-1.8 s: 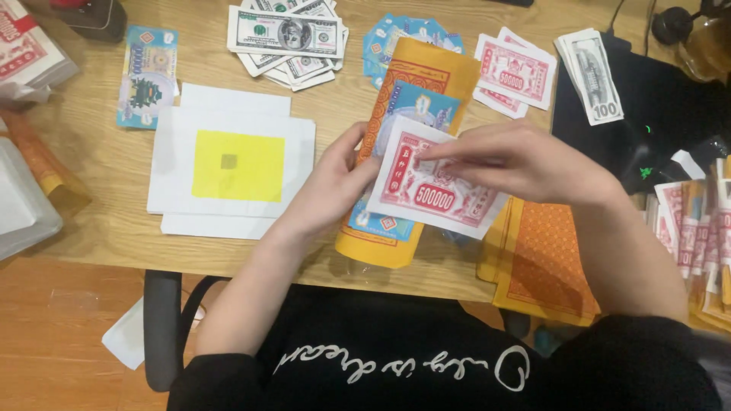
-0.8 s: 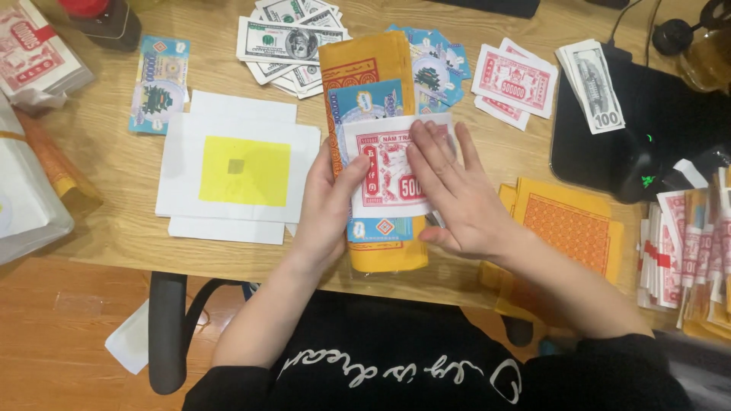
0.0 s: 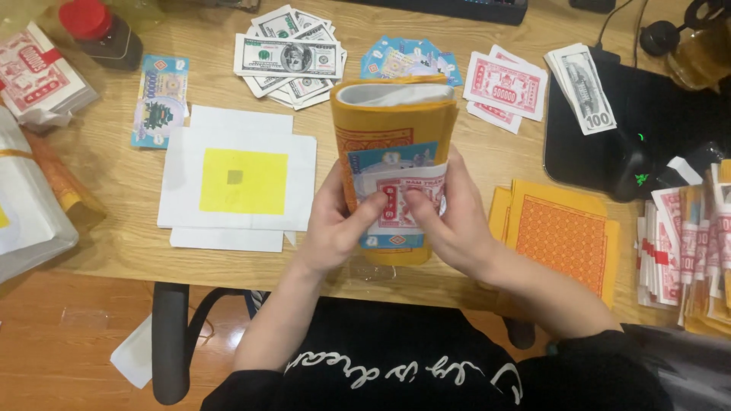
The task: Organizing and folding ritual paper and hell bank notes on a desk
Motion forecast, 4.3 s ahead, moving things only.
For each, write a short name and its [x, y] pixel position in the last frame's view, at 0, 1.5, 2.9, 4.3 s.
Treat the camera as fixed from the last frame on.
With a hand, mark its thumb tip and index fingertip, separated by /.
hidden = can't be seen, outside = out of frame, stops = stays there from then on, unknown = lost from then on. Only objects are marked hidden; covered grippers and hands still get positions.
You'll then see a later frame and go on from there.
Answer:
folded orange paper bundle with blue note: [394, 171] [253, 176] [362, 228] [412, 161]
red and white hell bank note: [405, 202] [277, 199] [366, 240] [404, 129]
left hand: [384, 196]/[376, 151] [237, 184]/[243, 153] [347, 207]/[366, 188] [303, 233]/[342, 185]
right hand: [412, 196]/[422, 150] [398, 223]/[401, 217] [432, 201]/[423, 229] [402, 169]/[405, 143]

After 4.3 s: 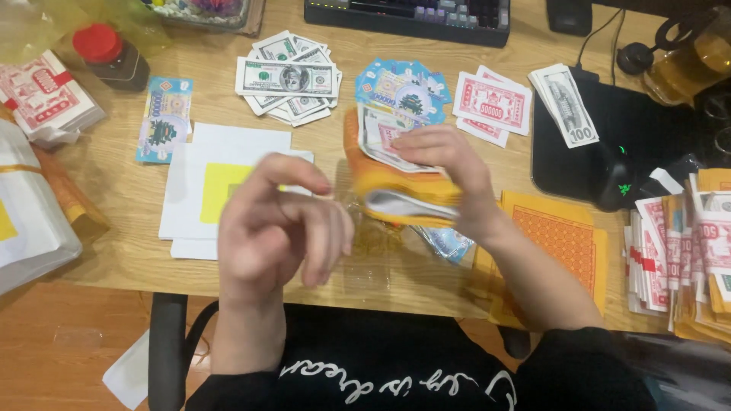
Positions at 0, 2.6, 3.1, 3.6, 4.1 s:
orange patterned joss paper: [551, 251] [551, 251] [543, 262] [555, 245] [569, 223]
white joss paper with yellow square: [223, 192] [223, 192] [234, 191] [237, 184] [237, 179]
left hand: [301, 233]/[337, 190] [162, 186]/[158, 174] [194, 201]/[153, 173] [239, 222]/[252, 191] [237, 208]/[249, 177]
right hand: [394, 179]/[395, 155] [679, 279]/[668, 271] [560, 261]/[589, 255] unknown

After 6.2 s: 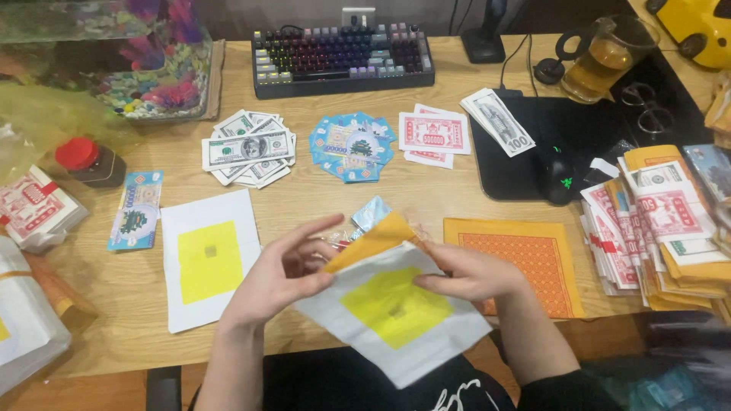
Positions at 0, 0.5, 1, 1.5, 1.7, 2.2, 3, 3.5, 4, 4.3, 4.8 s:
orange patterned joss paper: [375, 242] [380, 222] [378, 246] [390, 300] [350, 286] [262, 264] [288, 253] [210, 264] [179, 269] [175, 258] [223, 250]
white joss paper with yellow square: [394, 308] [372, 274] [376, 279] [447, 289] [396, 256] [288, 224] hidden hidden hidden hidden hidden
blue hell bank note: [354, 144] [354, 144] [354, 144] [354, 144] [354, 144] [350, 144] [289, 249] [211, 254] [176, 261] [171, 252] [222, 249]
imitation hundred-dollar note: [248, 148] [248, 148] [248, 148] [248, 148] [248, 148] [248, 148] [248, 148] [248, 148] [231, 152] [225, 157] hidden
left hand: [334, 282]/[336, 218] [331, 259]/[330, 261] [312, 269]/[334, 246] [392, 287]/[398, 278] [342, 272]/[337, 258] [244, 260]/[249, 250] [281, 244]/[283, 215] [198, 262]/[183, 240] [161, 271]/[163, 246] [164, 262]/[162, 244] [216, 257]/[207, 228]
right hand: [419, 275]/[392, 258] [495, 209]/[410, 213] [432, 248]/[412, 231] [407, 245]/[390, 257] [389, 163]/[363, 156] [369, 170]/[350, 138] [300, 237]/[285, 255] [268, 176]/[249, 167] [243, 172]/[232, 148] [235, 138]/[227, 132] [243, 240]/[241, 247]

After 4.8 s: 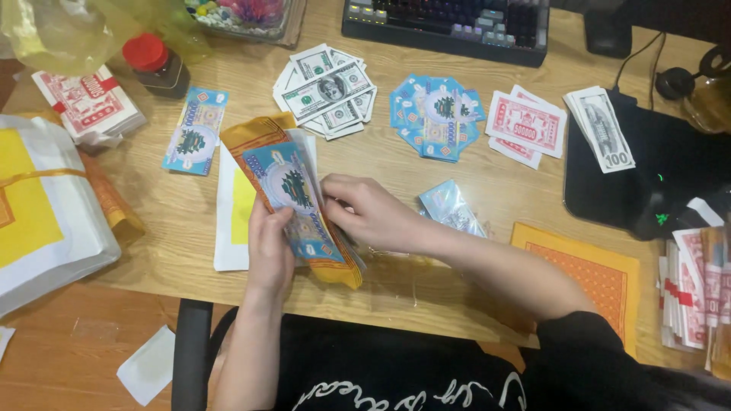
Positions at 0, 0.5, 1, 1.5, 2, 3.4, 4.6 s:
orange patterned joss paper: [291, 202] [340, 190] [309, 201] [325, 206] [426, 200] [425, 209] [453, 214]
blue hell bank note: [294, 202] [346, 196] [310, 205] [328, 203] [439, 168] [433, 178] [464, 212]
red and white hell bank note: [527, 124] [527, 124] [522, 121] [546, 87] [466, 217] [452, 199] [456, 226]
left hand: [286, 210]/[280, 175] [335, 208]/[316, 170] [307, 213]/[303, 185] [321, 211]/[317, 181] [415, 195]/[420, 159] [424, 206]/[408, 177] [443, 232]/[435, 188]
right hand: [328, 203]/[323, 211] [361, 174]/[361, 128] [534, 157]/[524, 102] [568, 98]/[559, 78] [478, 201]/[441, 189] [451, 248]/[449, 174] [464, 224]/[478, 203]

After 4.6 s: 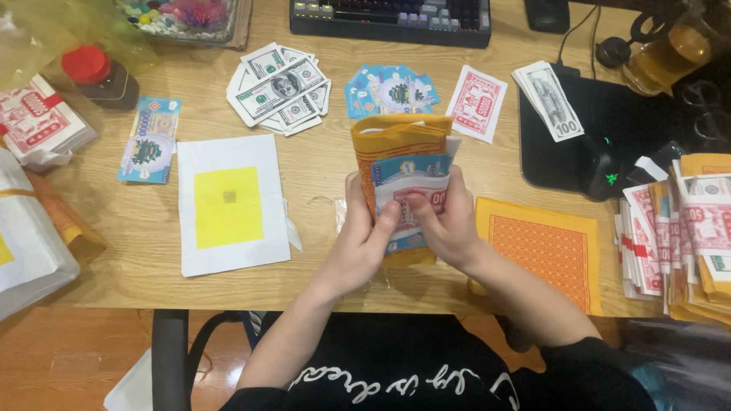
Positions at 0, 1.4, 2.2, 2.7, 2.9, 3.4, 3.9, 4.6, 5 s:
orange patterned joss paper: [402, 188] [233, 207] [303, 225] [374, 237] [381, 242] [368, 240] [407, 227] [383, 215] [459, 217]
blue hell bank note: [409, 183] [221, 196] [300, 213] [378, 220] [385, 230] [371, 222] [411, 228] [435, 225] [453, 223]
red and white hell bank note: [413, 203] [248, 213] [311, 229] [380, 244] [387, 247] [377, 247] [408, 243] [428, 241] [442, 240]
left hand: [390, 204]/[381, 164] [210, 208]/[207, 180] [289, 217]/[289, 190] [364, 223]/[364, 191] [368, 227]/[369, 196] [356, 229]/[358, 198] [393, 239]/[386, 215] [421, 256]/[415, 279] [382, 236]/[385, 204]
right hand: [415, 197]/[428, 176] [389, 247]/[395, 242] [396, 229]/[393, 227] [401, 220]/[398, 212] [392, 217]/[382, 212] [442, 239]/[421, 202] [414, 229]/[422, 204] [411, 224]/[412, 218] [469, 226]/[483, 220]

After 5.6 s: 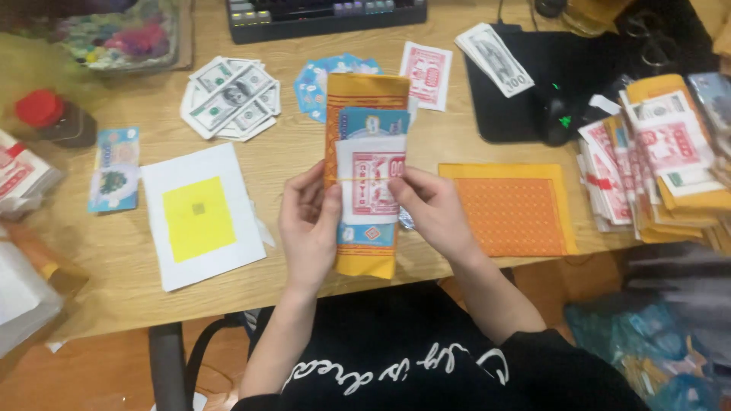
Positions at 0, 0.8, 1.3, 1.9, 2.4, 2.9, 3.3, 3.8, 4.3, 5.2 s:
orange patterned joss paper: [368, 177] [493, 76] hidden hidden hidden hidden hidden hidden hidden hidden
blue hell bank note: [371, 171] [485, 60] hidden hidden hidden hidden hidden hidden hidden hidden
red and white hell bank note: [372, 180] [501, 83] hidden hidden hidden hidden hidden hidden hidden hidden
orange patterned joss paper: [508, 211] [508, 211] [508, 211] [497, 201] [500, 209] [409, 197] [299, 183] [296, 181] [374, 144] [352, 183]
white joss paper with yellow square: [202, 217] [202, 217] [202, 217] [202, 217] [195, 206] [192, 201] [243, 182] [288, 183] [341, 184] [369, 226]
left hand: [336, 190]/[322, 163] [312, 190]/[312, 158] [239, 203]/[253, 196] [148, 220]/[153, 211] [181, 219]/[118, 209] [164, 220]/[160, 204] [230, 196]/[251, 177] [262, 199]/[269, 180] [336, 222]/[363, 198] [298, 215]/[313, 196]
right hand: [389, 178]/[387, 194] [535, 149]/[534, 114] unknown

